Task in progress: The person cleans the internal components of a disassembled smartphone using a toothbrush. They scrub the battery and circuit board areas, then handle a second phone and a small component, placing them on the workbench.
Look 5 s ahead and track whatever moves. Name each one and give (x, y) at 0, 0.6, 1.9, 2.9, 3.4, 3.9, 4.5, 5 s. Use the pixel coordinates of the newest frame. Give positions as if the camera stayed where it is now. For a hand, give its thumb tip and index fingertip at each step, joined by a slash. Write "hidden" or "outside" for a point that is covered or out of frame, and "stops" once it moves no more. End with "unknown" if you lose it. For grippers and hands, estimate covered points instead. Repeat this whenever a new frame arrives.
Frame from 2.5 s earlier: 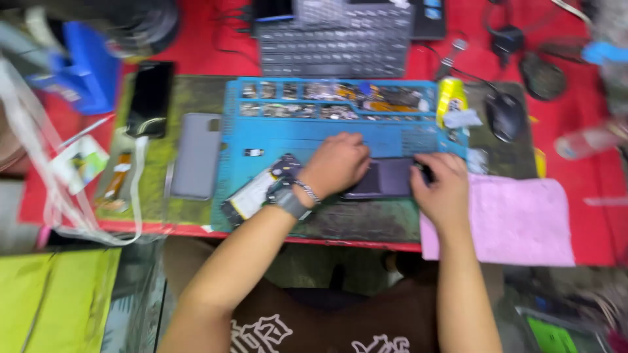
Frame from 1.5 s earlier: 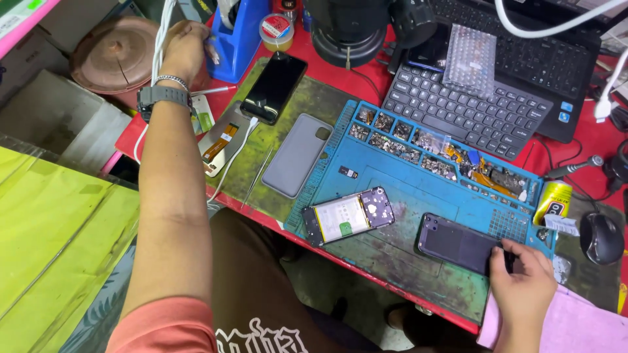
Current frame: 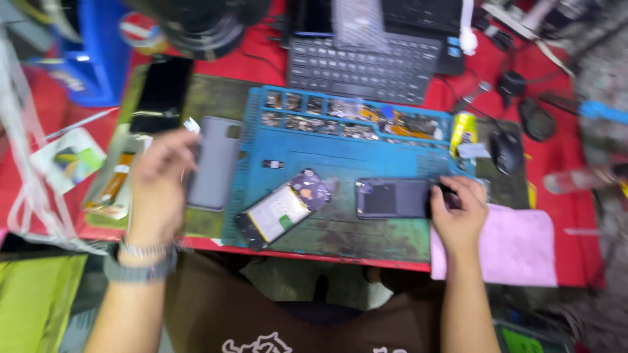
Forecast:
dark purple phone back cover: (404, 198) (412, 203) (397, 200) (392, 201) (388, 200) (389, 200) (395, 201) (395, 201)
left hand: (190, 151)/(200, 148) (388, 263)/(403, 243) (380, 175)/(382, 176) (382, 179)/(380, 180) (382, 179)/(378, 180) (387, 181)/(381, 181) (388, 181)/(381, 182) (394, 182)/(389, 180)
right hand: (436, 188)/(442, 181) (404, 255)/(400, 243) (396, 182)/(396, 185) (393, 183)/(395, 187) (391, 183)/(393, 188) (392, 184)/(394, 188) (398, 184)/(399, 186) (400, 185)/(402, 185)

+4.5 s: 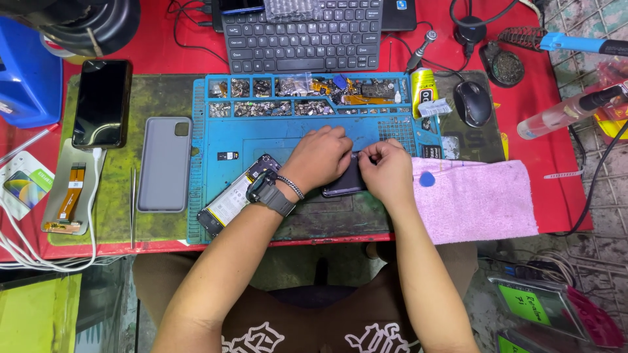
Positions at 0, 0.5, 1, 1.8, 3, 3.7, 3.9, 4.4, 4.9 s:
dark purple phone back cover: (357, 174) (358, 174) (371, 168) stops
right hand: (362, 156)/(363, 158) (363, 156)/(365, 156) (402, 147)/(402, 148) (401, 152)/(404, 150) stops

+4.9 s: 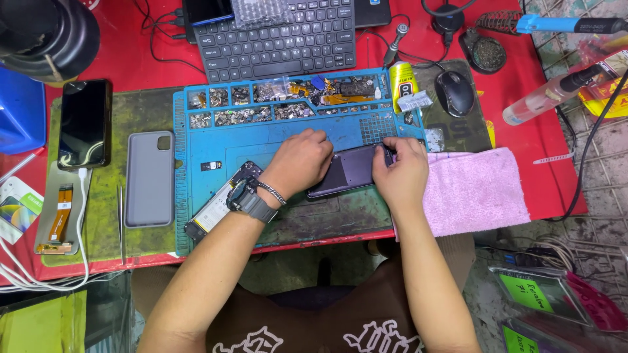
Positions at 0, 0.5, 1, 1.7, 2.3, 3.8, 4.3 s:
dark purple phone back cover: (350, 170) (351, 170) (353, 167) (339, 134) (325, 135) stops
opened phone with exposed battery: (218, 206) (218, 206) (218, 206) (235, 206) (284, 207) (308, 182) (307, 187)
left hand: (328, 157)/(323, 157) (332, 157)/(325, 157) (331, 157)/(324, 150) (230, 251)/(200, 205) (280, 260)/(246, 217) (303, 206)/(289, 119) (287, 162)/(273, 142)
right hand: (379, 151)/(384, 144) (380, 150)/(384, 145) (388, 147)/(389, 142) (384, 121)/(384, 116) (284, 226)/(278, 227) (317, 190)/(317, 183) (313, 215)/(318, 193)

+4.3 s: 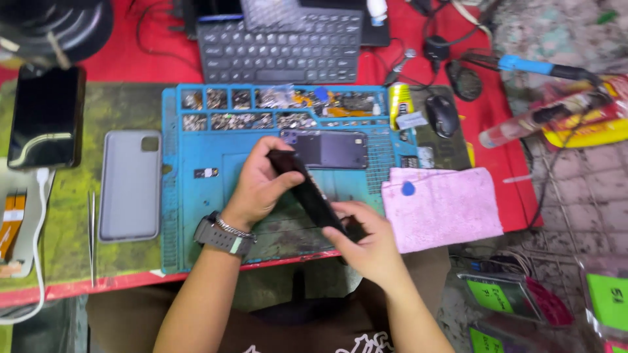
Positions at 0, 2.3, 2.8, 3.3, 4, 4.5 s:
opened phone with exposed battery: (314, 199) (287, 213) (299, 216) (309, 218) (313, 234) (313, 234)
white and purple toothbrush: hidden hidden hidden hidden (312, 290) (514, 216)
left hand: (301, 174)/(285, 152) outside outside outside (267, 293)/(275, 266) (389, 221)/(378, 229)

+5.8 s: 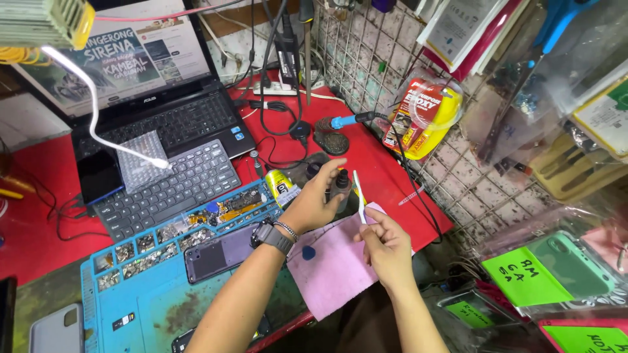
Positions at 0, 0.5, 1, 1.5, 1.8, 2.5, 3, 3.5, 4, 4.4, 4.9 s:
opened phone with exposed battery: (188, 342) (188, 342) (188, 342) (188, 342) (188, 342) (188, 342) (188, 342) (188, 342) (212, 340) (210, 343) (198, 339)
white and purple toothbrush: (362, 211) (360, 214) (360, 214) (361, 212) (360, 211) (360, 217) (360, 217) (404, 261) (298, 347) (267, 334) (259, 319)
left hand: (341, 197)/(345, 160) (352, 202)/(348, 171) (351, 203)/(348, 172) (351, 204)/(350, 177) (351, 204)/(350, 178) (353, 202)/(349, 174) (355, 202)/(350, 174) (301, 228)/(312, 215) outside/(186, 340) outside/(189, 341) outside/(190, 347)
right hand: (364, 227)/(363, 211) (362, 224)/(363, 208) (361, 224)/(362, 209) (361, 223)/(362, 209) (360, 222)/(360, 208) (361, 229)/(361, 214) (361, 228)/(362, 213) (403, 286)/(407, 256) outside/(304, 345) (293, 340)/(278, 330) (277, 320)/(271, 317)

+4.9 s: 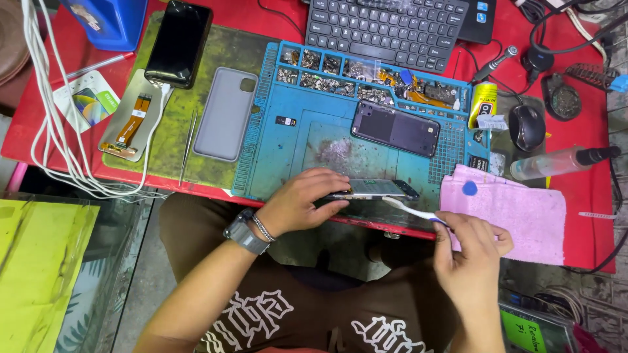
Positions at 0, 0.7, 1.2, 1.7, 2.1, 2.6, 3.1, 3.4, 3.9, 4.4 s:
white and purple toothbrush: (420, 213) (403, 206) (387, 202) (392, 204) (390, 203) (383, 204) (369, 204) (392, 206) (395, 205) (386, 207)
right hand: (439, 227)/(435, 221) (418, 212)/(418, 215) (399, 207)/(401, 206) (404, 207)/(409, 207) (403, 207)/(406, 208) (395, 209)/(398, 208) (382, 204)/(382, 203) (406, 208)/(406, 206) (408, 208)/(408, 207) (398, 208)/(396, 208)

